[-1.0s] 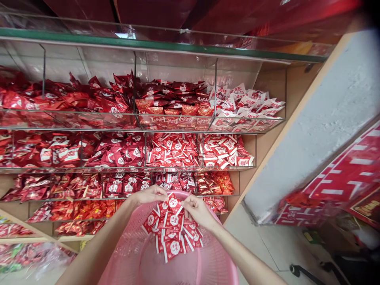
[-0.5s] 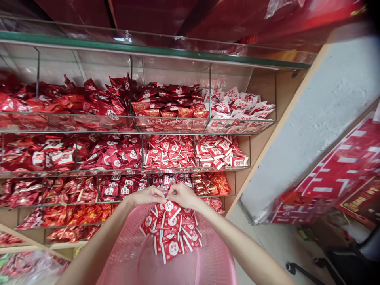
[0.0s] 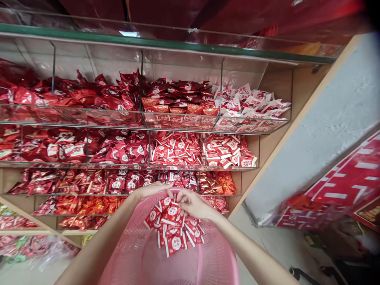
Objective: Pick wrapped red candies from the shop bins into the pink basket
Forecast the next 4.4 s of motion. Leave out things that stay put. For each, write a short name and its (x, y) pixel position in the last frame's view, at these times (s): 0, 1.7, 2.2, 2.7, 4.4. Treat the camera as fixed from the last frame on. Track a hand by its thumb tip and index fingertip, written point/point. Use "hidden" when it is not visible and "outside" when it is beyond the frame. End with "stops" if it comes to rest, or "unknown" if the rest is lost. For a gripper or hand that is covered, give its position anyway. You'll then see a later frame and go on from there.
pink plastic basket: (170, 255) (170, 248) (169, 245) (169, 245) (166, 260)
right hand: (177, 205)/(177, 203) (165, 194)/(163, 193) (190, 140)/(188, 143) unknown

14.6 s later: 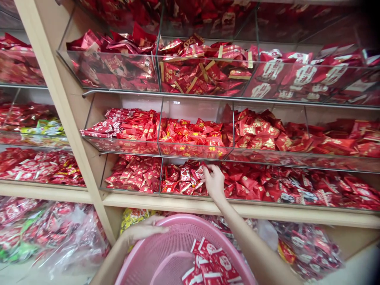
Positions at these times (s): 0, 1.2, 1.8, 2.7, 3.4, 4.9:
pink plastic basket: (185, 273) outside outside outside (183, 279) outside
red and white patterned candy: hidden (178, 219) (181, 240) (171, 261) (171, 259) (173, 258)
left hand: (171, 227)/(172, 224) (171, 224)/(174, 225) (169, 222)/(170, 231) (170, 227)/(176, 218) (170, 227)/(177, 211) (170, 226)/(175, 224)
right hand: (205, 167)/(204, 167) (187, 214)/(186, 217) (187, 230)/(192, 236) (184, 233)/(182, 231) (191, 183)/(190, 182) (193, 234)/(184, 231)

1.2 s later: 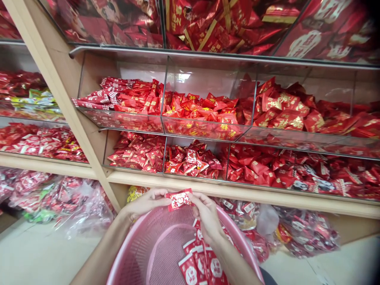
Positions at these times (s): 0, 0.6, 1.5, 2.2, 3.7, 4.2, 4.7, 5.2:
pink plastic basket: (183, 261) (178, 266) (180, 266) (184, 251) (179, 259) stops
red and white patterned candy: (180, 199) (183, 218) (172, 235) (172, 233) (174, 233) (174, 232) (173, 232) (172, 235)
red and white patterned candy: hidden hidden hidden hidden (179, 202) (179, 203) (180, 204) (182, 219)
left hand: (173, 202)/(175, 203) (171, 201)/(171, 209) (172, 205)/(178, 197) (172, 205)/(179, 191) (172, 204)/(177, 203) (174, 206)/(176, 207) (174, 206)/(174, 207) (173, 200)/(164, 213)
right hand: (190, 194)/(189, 197) (189, 209)/(193, 214) (186, 211)/(183, 209) (195, 165)/(194, 164) (195, 213)/(186, 209) (190, 204)/(190, 209) (191, 205)/(191, 212) (190, 216)/(194, 222)

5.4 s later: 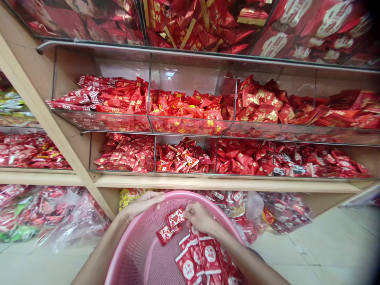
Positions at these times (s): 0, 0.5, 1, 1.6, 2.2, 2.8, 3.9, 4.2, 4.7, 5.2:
pink plastic basket: (177, 256) (176, 257) (180, 250) (181, 243) (178, 250) (178, 251) (176, 256) (177, 255) (180, 251) (177, 250)
red and white patterned candy: (176, 218) (180, 231) (180, 231) (179, 232) (180, 231) (180, 231) (179, 234) (178, 234) hidden hidden
red and white patterned candy: hidden hidden hidden hidden (176, 197) (176, 200) (175, 219) (173, 221) (178, 232) (176, 232)
left hand: (167, 197)/(159, 211) (167, 198)/(161, 211) (167, 198)/(162, 212) (166, 198)/(163, 211) (167, 198)/(170, 202) (167, 202)/(165, 210) stops
right hand: (186, 213)/(186, 219) (191, 207)/(191, 216) (206, 167)/(205, 167) (210, 153)/(208, 154) (185, 195)/(190, 201) (184, 204)/(190, 213) (187, 218)/(190, 226) (185, 218)/(186, 228) (199, 176)/(198, 182) (193, 162)/(197, 162)

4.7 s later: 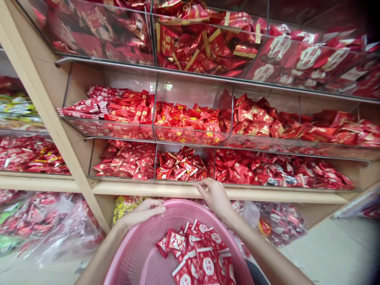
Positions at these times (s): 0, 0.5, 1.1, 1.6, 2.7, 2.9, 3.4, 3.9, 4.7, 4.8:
pink plastic basket: (178, 262) (176, 261) (177, 260) (179, 258) (179, 255) (180, 255) stops
red candy with gold print: hidden hidden (189, 163) (181, 154) hidden hidden hidden hidden hidden hidden
right hand: (198, 184)/(197, 190) (193, 171)/(197, 170) (196, 163)/(198, 165) (188, 154)/(188, 154) (167, 153)/(166, 155) (165, 161)/(164, 163) (173, 156)/(170, 159) (171, 155)/(170, 156) (192, 158)/(194, 158) (192, 160)/(194, 159)

